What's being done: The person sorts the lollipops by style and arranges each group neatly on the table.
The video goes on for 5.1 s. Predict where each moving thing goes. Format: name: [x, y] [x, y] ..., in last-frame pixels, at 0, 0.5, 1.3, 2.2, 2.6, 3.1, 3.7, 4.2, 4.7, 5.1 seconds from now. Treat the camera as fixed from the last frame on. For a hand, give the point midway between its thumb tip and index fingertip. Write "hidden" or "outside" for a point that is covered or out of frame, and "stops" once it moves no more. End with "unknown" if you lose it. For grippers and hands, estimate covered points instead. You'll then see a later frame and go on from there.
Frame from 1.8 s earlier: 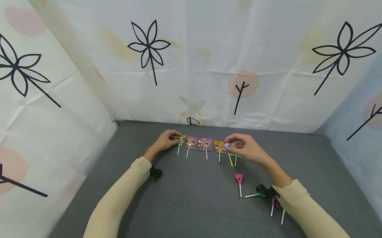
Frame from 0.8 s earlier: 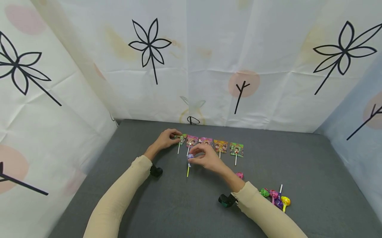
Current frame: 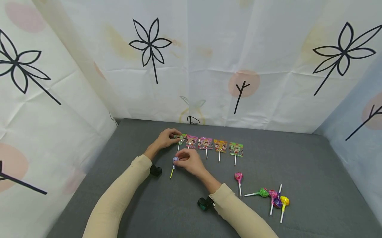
left hand: [179, 138] [179, 137] [179, 137] [171, 137] [165, 147] [167, 156] [171, 156] [173, 157] stops
right hand: [174, 160] [173, 159] [174, 157] [191, 151] [211, 154] [237, 162] [238, 174] stops

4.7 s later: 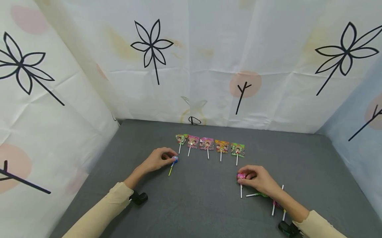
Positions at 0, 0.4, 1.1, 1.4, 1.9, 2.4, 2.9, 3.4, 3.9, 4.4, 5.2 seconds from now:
pink round lollipop: [241, 179] [243, 179] [239, 170] [233, 164] [221, 163] [213, 164] [205, 167] [198, 168] [193, 166] [186, 164] [183, 163]
right hand: [238, 178] [239, 177] [237, 168] [230, 163] [218, 161] [211, 163] [203, 166] [196, 166] [190, 164] [184, 162] [180, 161]

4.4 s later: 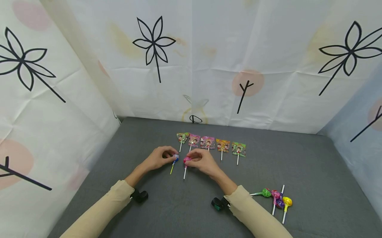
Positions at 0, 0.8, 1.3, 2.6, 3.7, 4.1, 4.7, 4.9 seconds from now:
right hand: [185, 161] [181, 160] [182, 158] [207, 162] [244, 171] [258, 179] [263, 186] [263, 189]

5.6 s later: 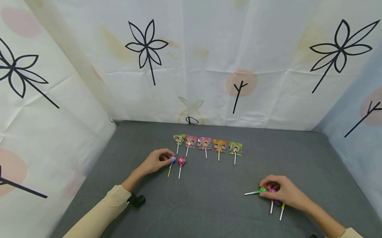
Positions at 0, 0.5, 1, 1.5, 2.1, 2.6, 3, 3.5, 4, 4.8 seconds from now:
green round lollipop: [261, 191] [261, 186] [256, 178] [248, 175] [242, 176] [237, 175] [231, 174] [222, 173] [210, 170] [198, 168]
right hand: [260, 193] [260, 187] [255, 178] [248, 175] [242, 174] [236, 173] [230, 172] [221, 171] [210, 169] [197, 167]

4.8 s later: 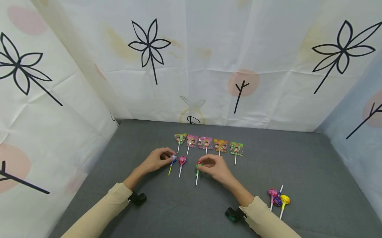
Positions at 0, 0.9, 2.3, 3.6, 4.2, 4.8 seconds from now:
green round lollipop: [198, 167] [191, 164] [188, 164] stops
right hand: [197, 166] [189, 162] [190, 162] [232, 165] [256, 169] [273, 179]

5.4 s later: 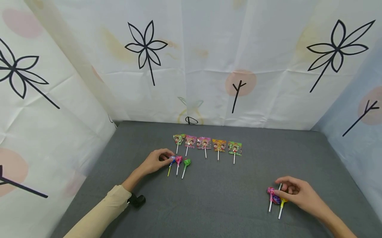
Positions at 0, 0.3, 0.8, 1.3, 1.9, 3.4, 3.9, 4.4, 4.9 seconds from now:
pink round lollipop: [271, 193] [271, 193] [271, 193] [271, 193] [270, 189] [242, 175] [228, 180] [229, 181] [225, 177]
right hand: [275, 188] [273, 191] [272, 193] [270, 193] [270, 188] [241, 174] [233, 172] [226, 180] [221, 177]

